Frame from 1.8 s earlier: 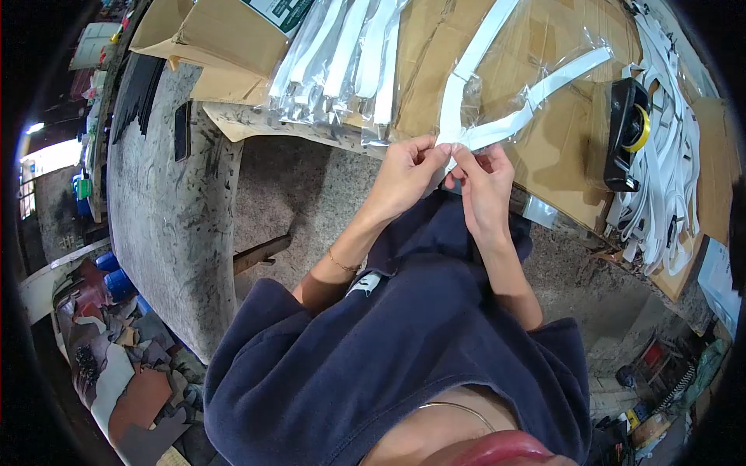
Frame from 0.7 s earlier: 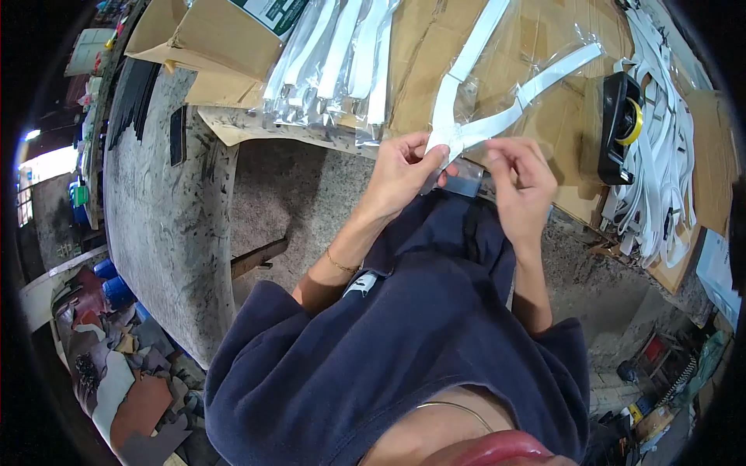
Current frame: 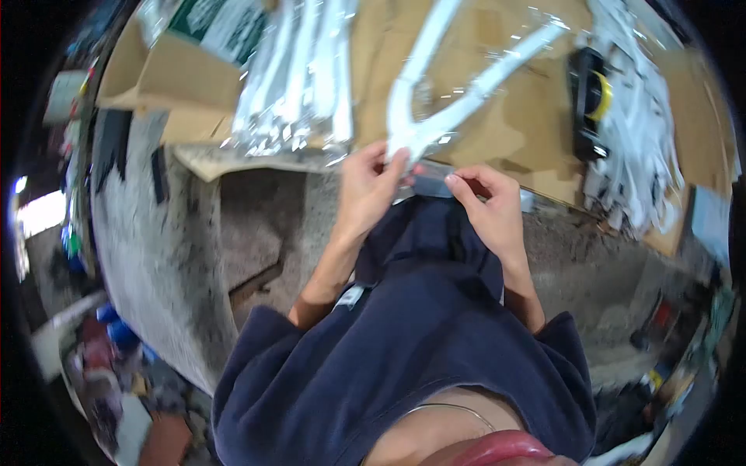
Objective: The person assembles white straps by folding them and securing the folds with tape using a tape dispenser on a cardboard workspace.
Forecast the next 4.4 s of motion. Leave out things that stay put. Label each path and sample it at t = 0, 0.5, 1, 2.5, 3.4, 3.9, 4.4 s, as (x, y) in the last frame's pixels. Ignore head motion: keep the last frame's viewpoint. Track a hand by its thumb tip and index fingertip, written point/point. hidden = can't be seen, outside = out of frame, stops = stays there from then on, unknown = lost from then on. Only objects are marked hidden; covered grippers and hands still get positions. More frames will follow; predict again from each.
left hand: (407, 153)/(411, 152) (413, 153)/(420, 155) (411, 150)/(419, 153) (416, 158)/(423, 161) (418, 159)/(421, 161) (419, 164)/(423, 164) (416, 165)/(420, 169)
right hand: (462, 173)/(459, 174) (601, 134)/(594, 141) (607, 152)/(605, 142) (423, 157)/(423, 148) (413, 154)/(415, 149) (424, 157)/(418, 153) (429, 165)/(415, 155)

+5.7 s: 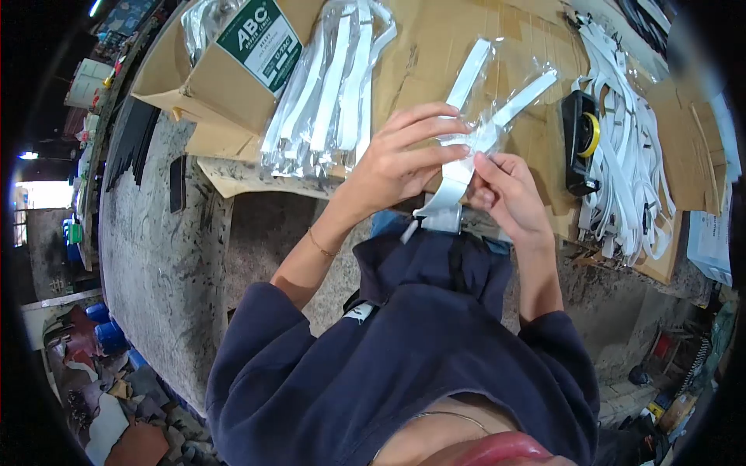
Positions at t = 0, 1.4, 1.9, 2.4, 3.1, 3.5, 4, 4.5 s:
white Y-shaped suspenders in clear sleeves: (476, 141) (481, 116) (478, 112) (478, 112) (476, 120) (479, 112) (477, 110) (476, 105)
left hand: (439, 157)/(462, 144) (459, 119)/(470, 108) (467, 117)/(469, 111) (467, 114)/(469, 107) (470, 124)/(470, 115) (473, 125)/(472, 116) (471, 122)/(474, 108) (456, 118)/(451, 110)
right hand: (475, 164)/(473, 175) (496, 118)/(497, 113) (498, 117)/(496, 109) (504, 115)/(499, 109) (487, 122)/(482, 115) (488, 119)/(491, 107) (494, 117)/(488, 106) (488, 111)/(483, 99)

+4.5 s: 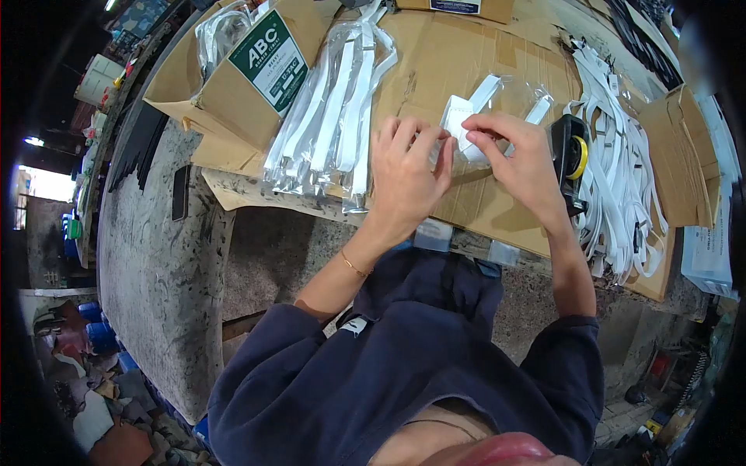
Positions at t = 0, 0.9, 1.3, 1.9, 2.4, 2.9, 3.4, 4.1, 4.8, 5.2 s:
white Y-shaped suspenders in clear sleeves: (464, 130) (463, 119) (466, 120) (477, 126) (478, 115) (475, 108) (465, 124) (457, 126) (448, 114) (449, 112)
left hand: (446, 143)/(441, 135) (438, 119)/(439, 120) (462, 129)/(465, 121) (474, 131)/(479, 129) (478, 122)/(470, 114) (454, 95)/(445, 48) (446, 122)/(461, 102) (440, 123)/(449, 113) (433, 117)/(439, 108) (435, 117)/(440, 105)
right hand: (475, 136)/(470, 125) (476, 122)/(474, 111) (482, 121)/(478, 115) (480, 130)/(478, 103) (480, 132)/(485, 119) (487, 117)/(483, 96) (473, 130)/(474, 112) (468, 126)/(469, 120) (459, 131)/(463, 119) (457, 140)/(457, 128)

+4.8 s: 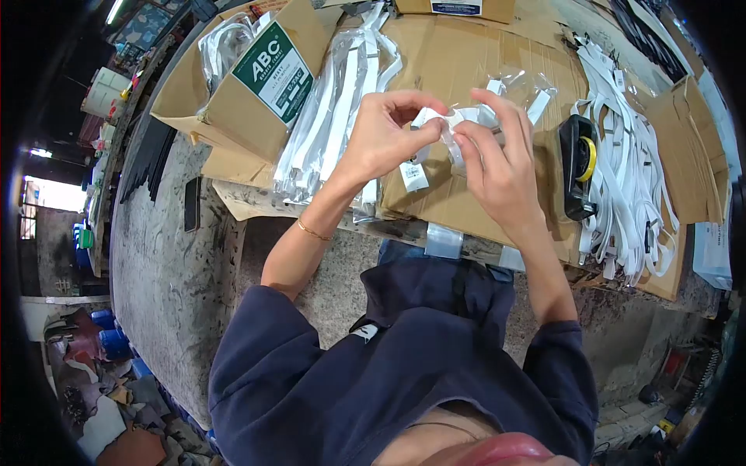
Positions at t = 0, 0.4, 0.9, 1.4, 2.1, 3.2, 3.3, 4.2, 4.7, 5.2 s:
white Y-shaped suspenders in clear sleeves: (452, 123) (454, 121) (452, 128) (457, 126) (460, 139) (446, 158) (448, 160) (438, 162) (446, 162) (445, 155)
left hand: (438, 127)/(444, 117) (440, 127)/(444, 115) (450, 137)/(450, 121) (440, 132)/(442, 119) (436, 152)/(424, 146) (429, 166)/(426, 170) (430, 168)/(427, 172) (428, 170)/(423, 174) (435, 178)/(429, 185) (433, 177)/(430, 180)
right hand: (464, 141)/(467, 129) (462, 150)/(462, 138) (465, 141)/(471, 134) (460, 163)/(461, 146) (456, 154)/(450, 113) (592, 217)/(595, 207) (592, 219)/(597, 212) (585, 236)/(590, 207) (452, 179)/(458, 173) (452, 174)/(449, 166)

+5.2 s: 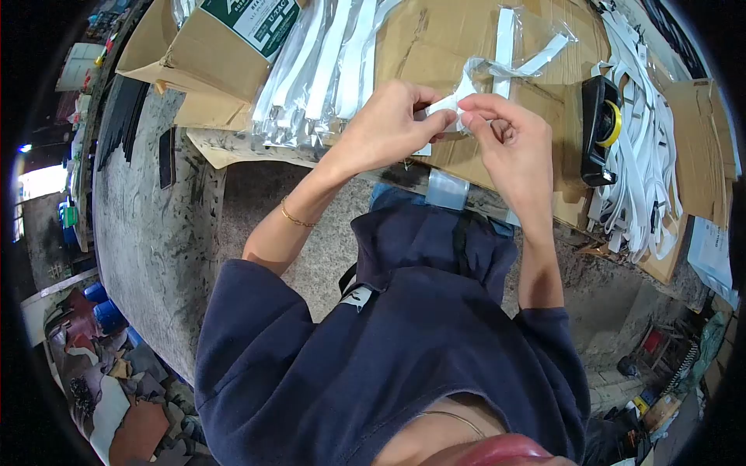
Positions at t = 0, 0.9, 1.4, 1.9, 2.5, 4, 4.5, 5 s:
white Y-shaped suspenders in clear sleeves: (463, 93) (469, 100) (506, 29) (522, 37) (555, 38) (543, 50) outside outside
left hand: (447, 118)/(441, 121) (444, 118)/(433, 115) (477, 22)/(460, 14) (507, 28)/(496, 35) (534, 28)/(521, 16) (522, 72)/(515, 57) unknown
right hand: (471, 117)/(467, 107) (471, 99)/(474, 65) (513, 25)/(506, 18) (543, 32)/(528, 21) (561, 33)/(555, 20) unknown

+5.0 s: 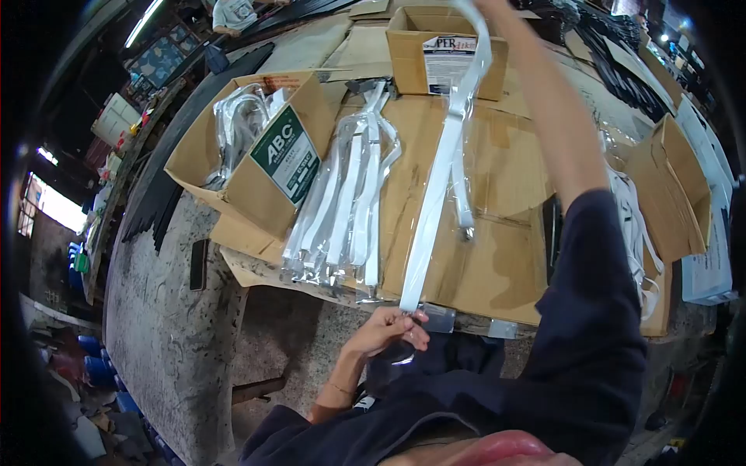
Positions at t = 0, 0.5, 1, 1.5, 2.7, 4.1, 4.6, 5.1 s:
white Y-shaped suspenders in clear sleeves: (450, 146) (438, 155) (458, 136) (469, 141) (477, 138) (483, 151) (483, 147) (505, 226)
left hand: (408, 315)/(422, 316) (414, 248)/(401, 250) (453, 99)/(458, 105) (460, 108)/(459, 104) (457, 88)/(460, 110) (477, 135)/(474, 125) (473, 177)/(469, 152) (404, 246)/(404, 233)
right hand: outside (476, 214)/(489, 213) (507, 287)/(513, 271) (515, 329)/(520, 314) (515, 339)/(515, 347) (492, 234)/(507, 214) (486, 216)/(500, 193) (501, 294)/(501, 285)

